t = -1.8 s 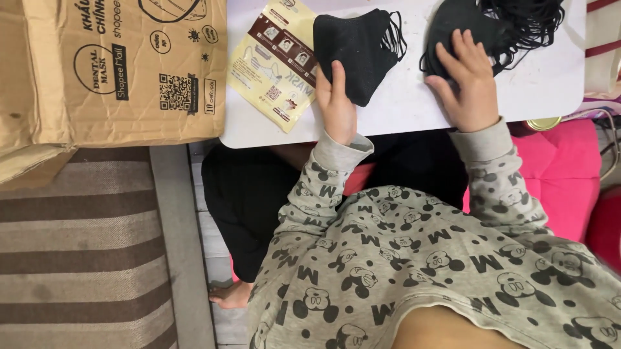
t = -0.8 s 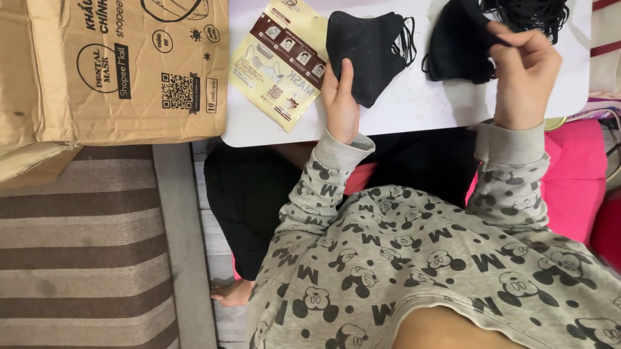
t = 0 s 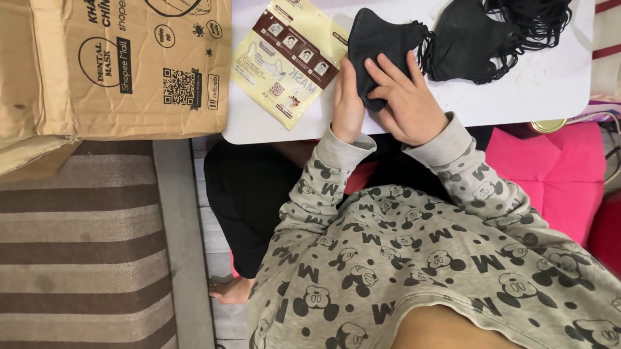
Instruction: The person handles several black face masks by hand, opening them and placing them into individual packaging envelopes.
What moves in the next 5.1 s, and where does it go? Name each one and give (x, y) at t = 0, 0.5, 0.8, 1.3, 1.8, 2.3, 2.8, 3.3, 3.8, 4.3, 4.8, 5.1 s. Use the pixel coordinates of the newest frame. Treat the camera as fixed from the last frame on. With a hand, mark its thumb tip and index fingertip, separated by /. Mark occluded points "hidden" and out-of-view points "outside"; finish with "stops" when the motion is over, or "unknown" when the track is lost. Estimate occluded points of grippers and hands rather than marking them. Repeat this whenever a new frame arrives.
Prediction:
stack of black face masks: (380, 56) (362, 54) (364, 54) (366, 56) (381, 58) (372, 58) (371, 56) (372, 58) (380, 55) (381, 54) (368, 57) (371, 57)
black face mask: (468, 41) (468, 41) (467, 39) (478, 40) (381, 54) hidden hidden hidden hidden hidden hidden hidden
black face mask: hidden hidden hidden hidden (464, 43) (464, 43) (471, 39) (470, 44) (380, 48) hidden hidden hidden
left hand: (349, 62)/(356, 48) (335, 62)/(323, 53) (335, 61)/(323, 51) (339, 61)/(332, 44) (342, 64)/(354, 50) (346, 61)/(343, 41) (343, 61)/(342, 40) (344, 62)/(346, 42) (352, 64)/(355, 45) (355, 62)/(355, 42) (345, 61)/(340, 40) (346, 62)/(343, 40)
right hand: (381, 107)/(374, 96) (431, 80)/(447, 41) (463, 69)/(456, 57) (506, 43)/(524, 56) (388, 96)/(376, 101) (430, 81)/(453, 56) (452, 76)/(449, 67) (484, 56)/(486, 60) (371, 101)/(370, 101) (383, 113)/(372, 96) (446, 81)/(446, 62) (454, 79)/(468, 76)

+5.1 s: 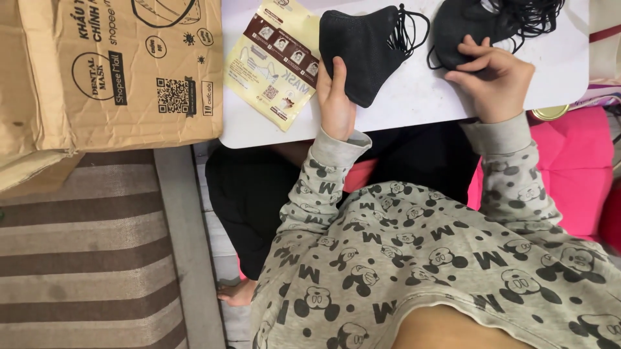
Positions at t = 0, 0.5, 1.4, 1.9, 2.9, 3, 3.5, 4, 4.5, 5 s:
stack of black face masks: (360, 53) (367, 54) (365, 56) (363, 56) (371, 56) (369, 57) (365, 58) (365, 57) (372, 59) (374, 59)
black face mask: (464, 35) (486, 51) hidden hidden hidden hidden hidden hidden hidden hidden
black face mask: hidden hidden (460, 29) (470, 33) (370, 52) (369, 54) hidden hidden hidden hidden
black face mask: hidden hidden hidden hidden (463, 41) (463, 41) (463, 41) (476, 35) (456, 58) (370, 55)
left hand: (335, 59)/(332, 38) (342, 58)/(340, 37) (330, 59)/(334, 43) (330, 60)/(329, 44) (332, 64)/(341, 50) (334, 60)/(349, 40) (336, 59)/(333, 39) (336, 59)/(335, 39) (343, 59)/(341, 40) (355, 61)/(355, 41)
right hand: (446, 71)/(460, 66) (468, 76)/(466, 66) (433, 76)/(436, 60) (462, 64)/(464, 63) (382, 102)/(370, 104) (379, 108)/(370, 103) (431, 79)/(448, 48) (472, 59)/(484, 61) (452, 98)/(436, 104) (383, 110)/(371, 99)

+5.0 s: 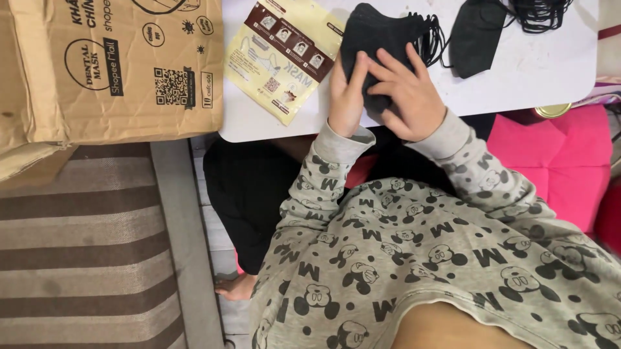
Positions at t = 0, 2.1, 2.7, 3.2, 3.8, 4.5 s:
stack of black face masks: (380, 53) (371, 53) (369, 55) (370, 55) (380, 56) (367, 53)
bundle of black face masks: hidden (536, 16) (507, 29) stops
black face mask: hidden hidden (483, 43) (480, 40) (380, 52) hidden
left hand: (361, 54)/(361, 34) (346, 53)/(336, 33) (344, 52)/(330, 32) (346, 52)/(330, 34) (340, 59)/(345, 39) (340, 54)/(324, 37)
right hand: (388, 106)/(376, 95) (522, 42)/(510, 14) (552, 61)/(541, 38) (481, 68)/(476, 58) (386, 98)/(363, 73) (460, 85)/(456, 61)

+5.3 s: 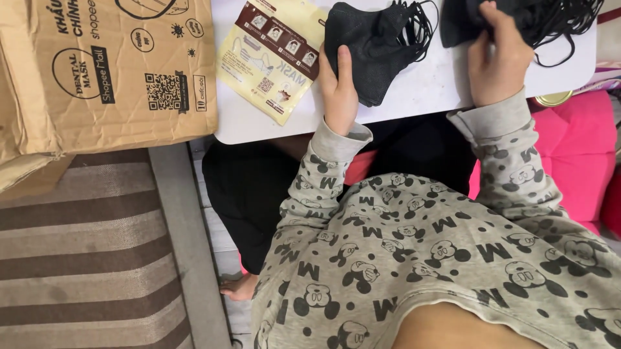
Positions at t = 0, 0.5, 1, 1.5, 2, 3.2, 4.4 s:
black face mask: (480, 17) (376, 47) (373, 46) hidden hidden hidden hidden
black face mask: hidden hidden (474, 17) (474, 17) (483, 17) (370, 45) hidden
right hand: (489, 36)/(483, 8) (399, 100)/(377, 80) (379, 100)/(358, 76) (439, 61)/(442, 36) (466, 31)/outside (377, 102)/(353, 76) (495, 32)/(493, 18)

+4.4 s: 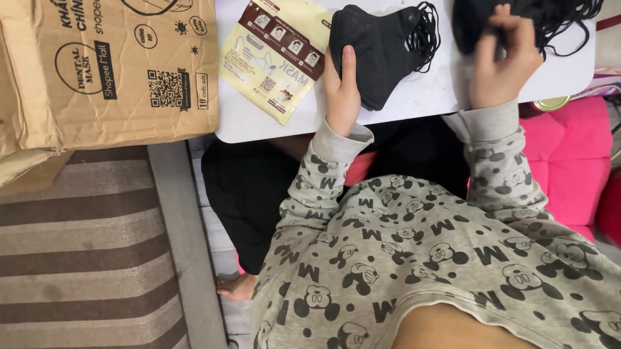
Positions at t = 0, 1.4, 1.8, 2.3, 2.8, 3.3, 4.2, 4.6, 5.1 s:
black face mask: (483, 24) (370, 51) hidden hidden hidden hidden hidden hidden hidden
black face mask: hidden (482, 24) (482, 24) (489, 25) (383, 39) (378, 45) hidden hidden hidden
black face mask: hidden hidden hidden hidden hidden (481, 24) (481, 24) (488, 29) (547, 25)
left hand: (346, 49)/(341, 33) (344, 49)/(333, 31) (347, 49)/(334, 31) (347, 48)/(337, 31) (346, 47)/(342, 30) (333, 54)/(331, 46) (350, 48)/(335, 31) stops
right hand: (495, 36)/(493, 22) (426, 77)/(427, 58) (463, 37)/(486, 1) (524, 26)/outside (362, 99)/(360, 64) (364, 111)/(360, 82) (480, 33)/(482, 9) (497, 31)/(500, 35) (542, 21)/(550, 33)

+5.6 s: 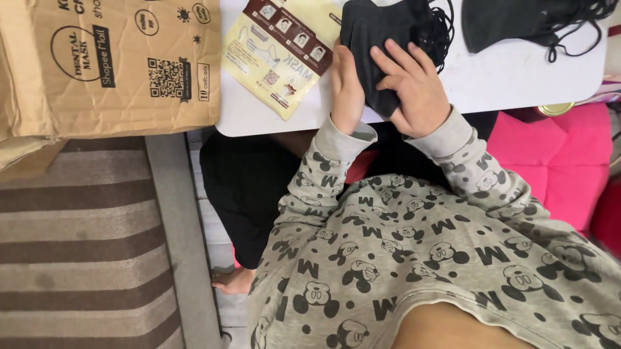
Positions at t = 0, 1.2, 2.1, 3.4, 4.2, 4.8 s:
stack of black face masks: (386, 47) (383, 43) (417, 65) (428, 39) (425, 81) (501, 54)
yellow mask packaging envelope: (280, 48) (280, 48) (280, 48) (280, 48) (280, 48) (341, 24)
left hand: (344, 47)/(341, 33) (355, 46)/(343, 26) (411, 75)/(418, 44) (405, 61)/(412, 24) (409, 71)/(390, 2) (359, 65)/(355, 53)
right hand: (385, 98)/(382, 87) (551, 21)/(540, 27) (419, 75)/(462, 10) (434, 58)/(442, 10) (416, 88)/(415, 62) (504, 59)/(508, 23)

